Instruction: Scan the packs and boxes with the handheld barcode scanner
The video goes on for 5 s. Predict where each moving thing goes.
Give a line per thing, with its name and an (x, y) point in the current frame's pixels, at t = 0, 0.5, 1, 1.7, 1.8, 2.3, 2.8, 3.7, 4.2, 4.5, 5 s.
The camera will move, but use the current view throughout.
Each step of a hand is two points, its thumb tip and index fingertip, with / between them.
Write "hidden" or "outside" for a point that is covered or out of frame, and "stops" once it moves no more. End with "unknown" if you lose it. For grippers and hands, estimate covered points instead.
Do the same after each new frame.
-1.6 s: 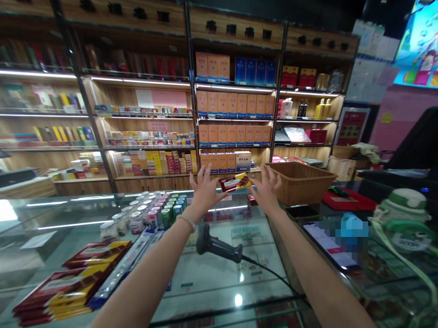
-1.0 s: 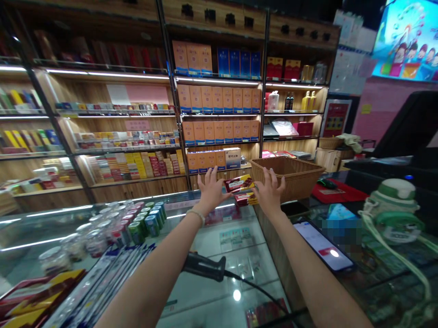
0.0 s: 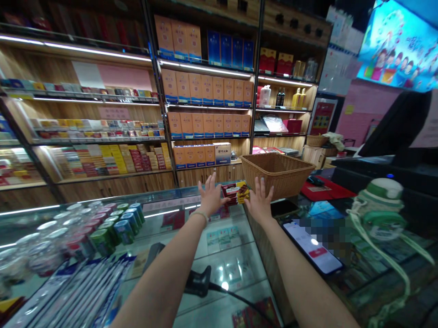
red and yellow snack pack: (234, 189) (234, 193) (236, 199) stops
left hand: (227, 198)/(222, 189) (229, 200)/(223, 194) (229, 198)/(223, 191) (229, 208)/(227, 197) (229, 208)/(227, 197) (228, 210)/(227, 189) (225, 211)/(223, 189) (173, 217)/(171, 190) (116, 248)/(118, 219) (53, 272)/(60, 238) outside
right hand: (246, 199)/(249, 191) (242, 203)/(248, 194) (242, 204)/(246, 191) (240, 206)/(243, 193) (239, 206)/(243, 193) (238, 206)/(242, 190) (235, 208)/(237, 191) (194, 216)/(196, 194) (140, 249)/(150, 222) (97, 276)/(118, 240) outside/(46, 281)

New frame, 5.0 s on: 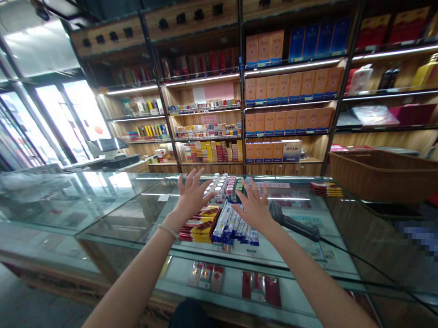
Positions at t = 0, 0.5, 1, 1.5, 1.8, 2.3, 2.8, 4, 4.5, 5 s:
red and yellow snack pack: (196, 223) (196, 223) (196, 223) (197, 229) (196, 229) (199, 220) (225, 200) (276, 180) (279, 182) (280, 186)
left hand: (214, 193)/(212, 183) (194, 210)/(194, 199) (187, 234)/(191, 212) (186, 235)/(191, 217) (185, 240)/(187, 222) (187, 232)/(184, 212) (218, 208)/(210, 192) (267, 186)/(263, 173) (270, 191)/(269, 171) (274, 193)/(276, 179)
right hand: (232, 204)/(236, 192) (208, 224)/(215, 209) (202, 232)/(212, 214) (202, 236)/(211, 217) (202, 238)/(211, 220) (207, 232)/(213, 212) (237, 209)/(240, 193) (287, 187)/(289, 174) (287, 191)/(291, 177) (284, 194)/(287, 180)

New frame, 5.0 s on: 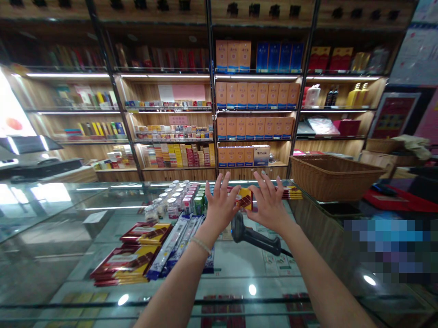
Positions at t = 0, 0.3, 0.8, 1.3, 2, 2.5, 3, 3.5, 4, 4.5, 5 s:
red and yellow snack pack: (242, 198) (241, 197) (253, 205) (244, 202) (247, 198) (246, 198) (237, 193) (235, 192) (234, 193) (227, 190) (229, 191)
black handheld barcode scanner: (253, 237) (253, 237) (253, 237) (253, 237) (253, 237) (253, 237) (253, 237) (253, 237) (243, 230) (258, 210) (253, 218)
left hand: (237, 205)/(238, 189) (237, 203)/(235, 188) (249, 212)/(248, 193) (247, 208)/(243, 190) (245, 212)/(241, 183) (240, 209)/(237, 186) (233, 203)/(230, 185) (229, 202)/(227, 185) (228, 203)/(226, 186) (222, 201)/(219, 185) (224, 200)/(219, 184)
right hand: (246, 207)/(249, 190) (245, 208)/(245, 187) (251, 206)/(247, 189) (252, 206)/(251, 188) (254, 207)/(257, 191) (252, 207)/(254, 191) (246, 201)/(246, 183) (240, 233)/(247, 209) (244, 242)/(248, 230) (258, 220)/(257, 209) (251, 231)/(250, 213)

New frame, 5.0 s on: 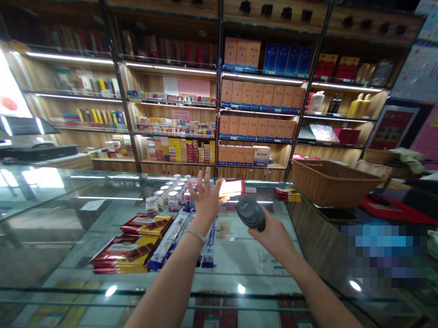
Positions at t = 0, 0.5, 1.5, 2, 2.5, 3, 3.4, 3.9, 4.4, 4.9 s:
red and yellow snack pack: (231, 189) (231, 187) (233, 188) (234, 189) (235, 189) (239, 192) (243, 195) (245, 190) (245, 195) (244, 200)
black handheld barcode scanner: (254, 216) (256, 213) (248, 221) (244, 229) (254, 236) stops
left hand: (225, 197)/(222, 181) (226, 197)/(223, 181) (228, 198)/(224, 181) (229, 198)/(226, 181) (229, 198)/(226, 182) (232, 202)/(230, 184) (236, 206)/(235, 186) (235, 200)/(233, 177) (247, 202)/(245, 195) (246, 201)/(243, 200)
right hand: (252, 229)/(251, 211) (255, 224)/(255, 213) (249, 231)/(251, 221) (246, 242)/(248, 229) (257, 206)/(260, 184) (253, 203)/(259, 182) (254, 205)/(257, 187) (254, 203)/(258, 183) (249, 205)/(253, 188) (243, 206)/(244, 190)

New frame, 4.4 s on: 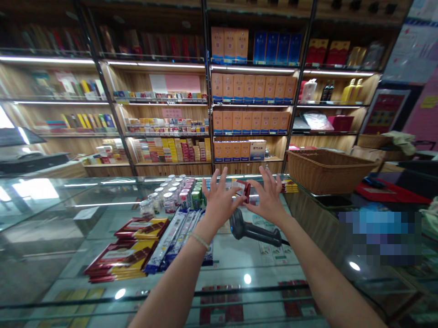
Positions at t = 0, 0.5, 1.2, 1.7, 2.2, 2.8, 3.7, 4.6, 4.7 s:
red and yellow snack pack: (240, 191) (240, 196) (244, 192) (244, 190) (243, 189) (242, 188) (245, 177) (280, 168) (280, 168)
left hand: (243, 198)/(241, 191) (241, 197)/(239, 197) (237, 192)/(237, 194) (233, 189)/(233, 192) (231, 194)/(228, 176) (227, 200)/(226, 180) (236, 187)/(231, 173) (276, 176)/(268, 165) (276, 175)/(268, 164)
right hand: (246, 200)/(248, 183) (240, 202)/(239, 186) (244, 199)/(250, 179) (252, 196)/(256, 182) (254, 196)/(256, 182) (254, 195)/(258, 178) (260, 183)/(261, 177) (298, 173)/(298, 170) (297, 173)/(297, 170)

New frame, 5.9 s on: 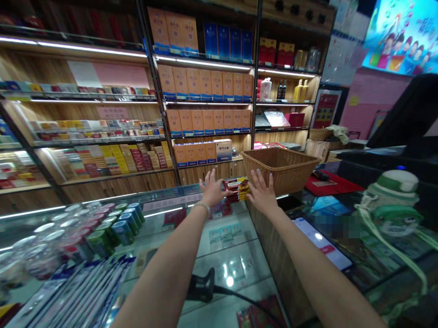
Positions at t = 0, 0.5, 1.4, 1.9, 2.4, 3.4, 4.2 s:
left hand: (232, 192)/(224, 184) (233, 193)/(225, 188) (232, 208)/(233, 192) (230, 209)/(231, 190) (215, 197)/(212, 178) (120, 236)/(122, 210) outside
right hand: (248, 193)/(247, 182) (246, 198)/(246, 188) (245, 200)/(246, 187) (244, 201)/(244, 186) (231, 201)/(230, 183) (141, 239)/(151, 214) outside/(38, 287)

